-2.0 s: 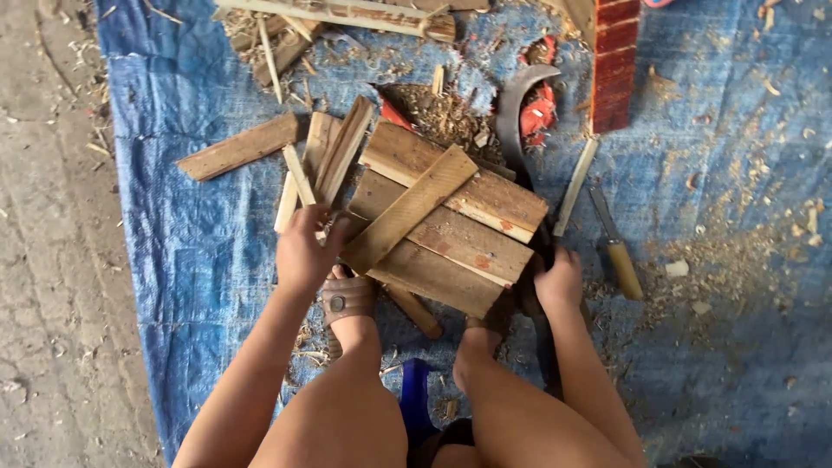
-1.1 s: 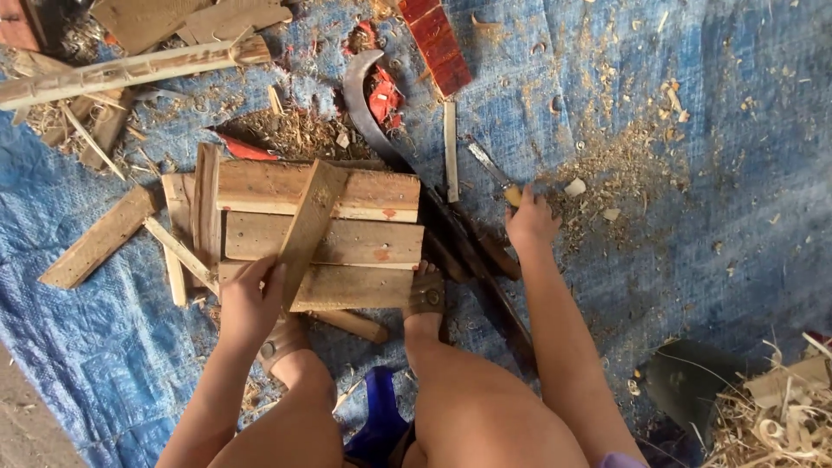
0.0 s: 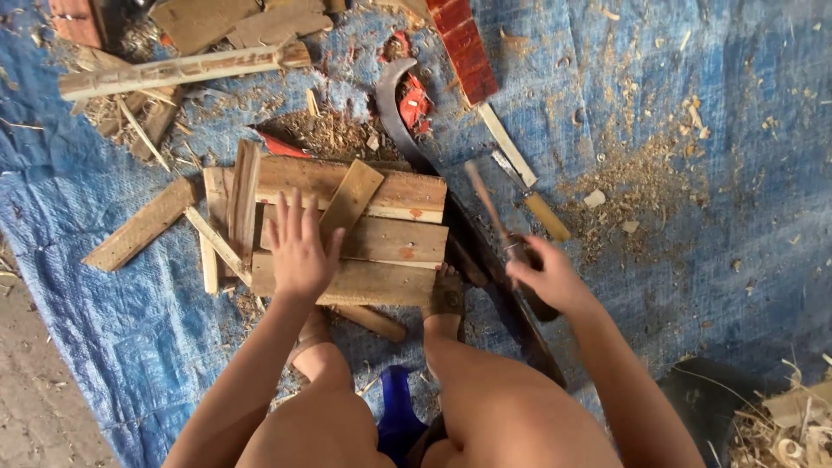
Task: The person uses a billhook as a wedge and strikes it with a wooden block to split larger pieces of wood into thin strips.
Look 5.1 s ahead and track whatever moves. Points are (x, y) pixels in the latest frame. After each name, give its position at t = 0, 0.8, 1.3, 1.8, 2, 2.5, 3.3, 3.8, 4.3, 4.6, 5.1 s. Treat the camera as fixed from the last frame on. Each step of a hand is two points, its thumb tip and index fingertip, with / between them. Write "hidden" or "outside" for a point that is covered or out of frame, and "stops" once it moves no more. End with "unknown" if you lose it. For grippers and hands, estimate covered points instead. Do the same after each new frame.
gouge chisel with dark wooden handle: (515, 250) (428, 214) (423, 221) (414, 228) (404, 226) (418, 229) (416, 234) (424, 216) (396, 211) (402, 210) (395, 218)
left hand: (345, 229)/(315, 197) (352, 235)/(326, 194) (352, 233)/(328, 196) (355, 234)/(331, 197) (356, 235)/(332, 197) (356, 234)/(332, 196) (358, 233)/(334, 195) (359, 233)/(334, 195) (353, 227)/(323, 194) stops
right hand: (496, 266)/(511, 242) (429, 221)/(450, 218) (402, 215)/(436, 237) (400, 230)/(417, 230) (371, 213)/(398, 244) (403, 235)/(432, 245) (395, 232)/(429, 248) (410, 221)/(434, 216) (372, 205)/(403, 227) (391, 211)/(419, 224) (368, 214)/(400, 235)

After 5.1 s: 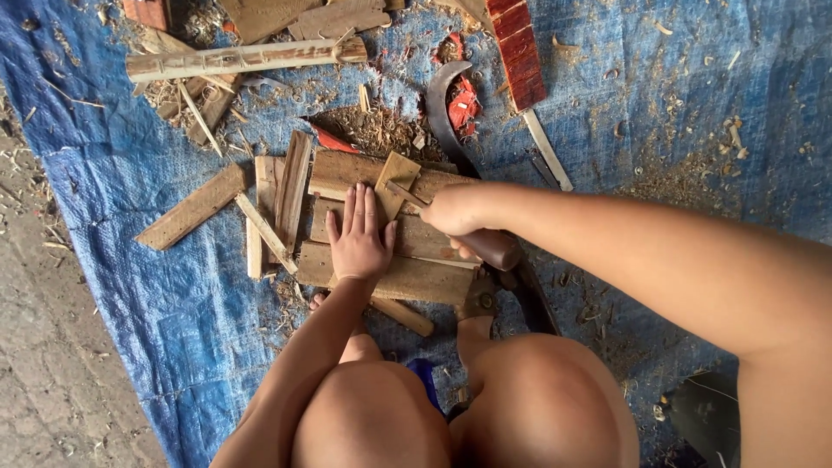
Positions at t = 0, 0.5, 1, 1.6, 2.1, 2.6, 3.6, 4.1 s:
gouge chisel with dark wooden handle: (447, 220) (458, 201) (436, 223) (478, 219) (473, 218) (471, 210) (455, 222) (455, 207)
right hand: (422, 215)/(451, 238) (473, 206)/(458, 173) (410, 214)/(438, 243) (466, 216)/(476, 237) (469, 224)/(487, 218) (466, 217)/(486, 235) (427, 225)/(461, 246) (461, 215)/(475, 225)

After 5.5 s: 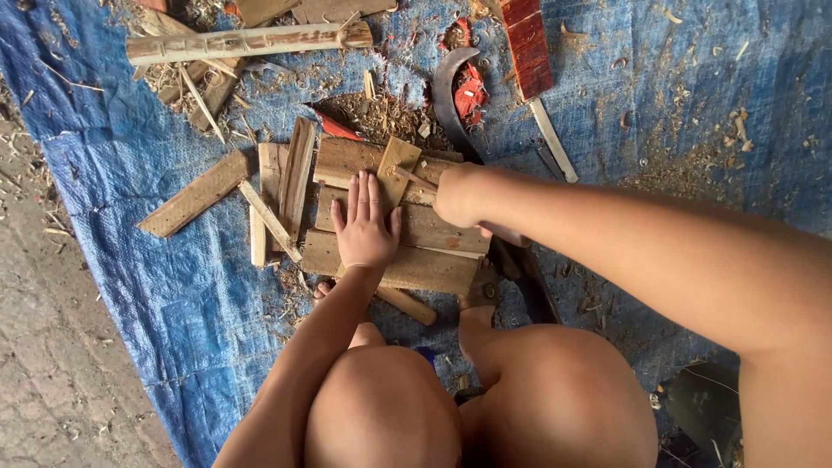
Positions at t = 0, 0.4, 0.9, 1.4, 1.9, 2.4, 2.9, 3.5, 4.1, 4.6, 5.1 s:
gouge chisel with dark wooden handle: (455, 200) (452, 195) (457, 184) (454, 200) (458, 190) (450, 204) (452, 186) (442, 211) (455, 194) (450, 212) (435, 180)
right hand: (460, 205)/(476, 218) (463, 215)/(465, 209) (473, 198)/(470, 210) (453, 197)/(468, 210) (447, 186)/(478, 201) (428, 211)/(449, 228) (458, 191)/(467, 185) (420, 198)/(440, 228) (453, 191)/(463, 194) (445, 211)/(463, 229) (434, 186)/(448, 187)

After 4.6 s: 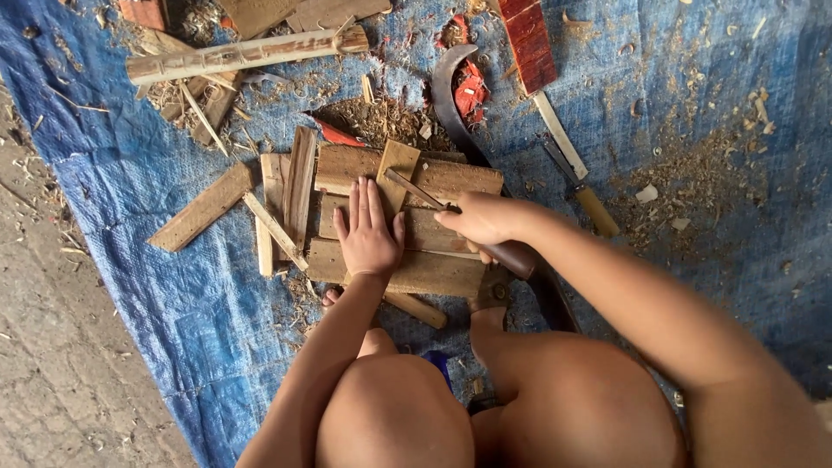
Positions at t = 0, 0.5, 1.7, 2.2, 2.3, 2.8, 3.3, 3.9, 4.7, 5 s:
gouge chisel with dark wooden handle: (452, 217) (436, 186) (473, 195) (462, 192) (459, 194) (456, 198) (449, 173) (454, 203) stops
right hand: (447, 216)/(467, 233) (435, 191)/(450, 192) (466, 204)/(494, 214) (468, 204)/(483, 210) (470, 191)/(485, 207) (427, 190)/(466, 217) (443, 175)/(472, 182) (438, 195)/(466, 223) (422, 195)/(457, 226) (434, 203)/(470, 225)

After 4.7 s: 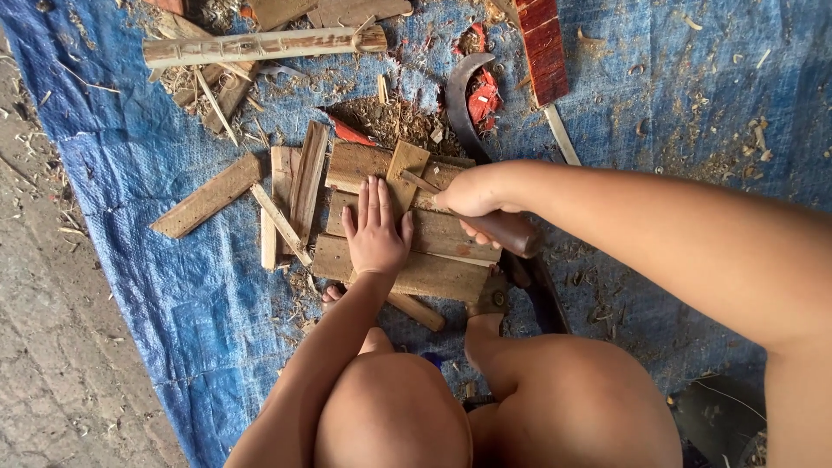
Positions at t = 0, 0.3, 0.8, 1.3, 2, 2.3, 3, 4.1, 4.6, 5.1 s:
flat tan wooden slat: (399, 192) (400, 191) (400, 192) (400, 191) (396, 189) (398, 188) (394, 170) (413, 203) stops
gouge chisel with dark wooden handle: (460, 208) (466, 207) (465, 194) (461, 217) (455, 224) (476, 172) (501, 183) (502, 230) stops
left hand: (410, 214)/(382, 180) (411, 214)/(383, 180) (411, 213)/(382, 180) (411, 212)/(382, 178) (407, 211)/(377, 177) (410, 213)/(378, 177) (393, 175)/(382, 186) (418, 222)/(409, 194) (428, 229)/(412, 197) (429, 236)/(423, 204)
right hand: (434, 197)/(467, 231) (446, 207)/(480, 231) (486, 212)/(494, 212) (436, 207)/(464, 235) (438, 213)/(454, 242) (468, 166)/(468, 197) (493, 180)/(488, 209) (494, 238)/(510, 231) (493, 249)/(503, 226) (501, 237)/(506, 220)

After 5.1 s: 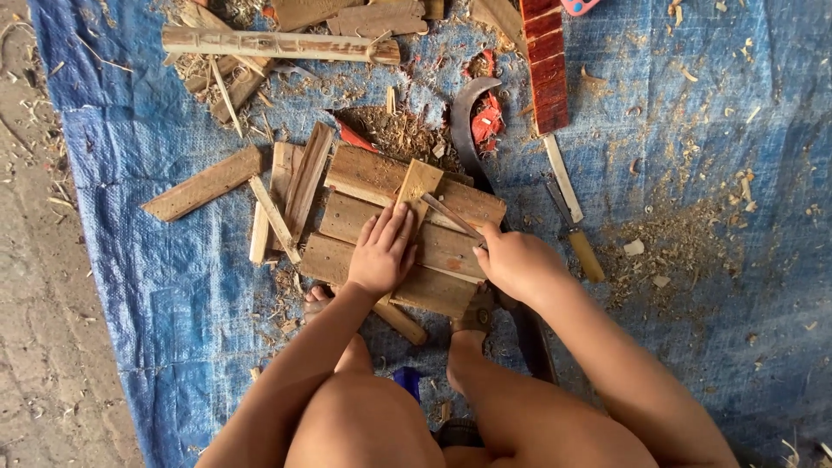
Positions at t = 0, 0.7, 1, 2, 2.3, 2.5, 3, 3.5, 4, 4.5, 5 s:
gouge chisel with dark wooden handle: (486, 242) (478, 235) (466, 246) (455, 235) (466, 230) (457, 238) (456, 234) (454, 233) (453, 245) (455, 244) (462, 238)
right hand: (486, 250)/(493, 234) (472, 247)/(486, 228) (472, 262)/(480, 250) (457, 242)/(459, 241) (473, 236)/(479, 222) (462, 246)/(465, 242) (461, 242)/(463, 239) (463, 247)/(472, 248) (450, 260)/(466, 263) (447, 263)/(460, 247) (451, 220)/(457, 250)

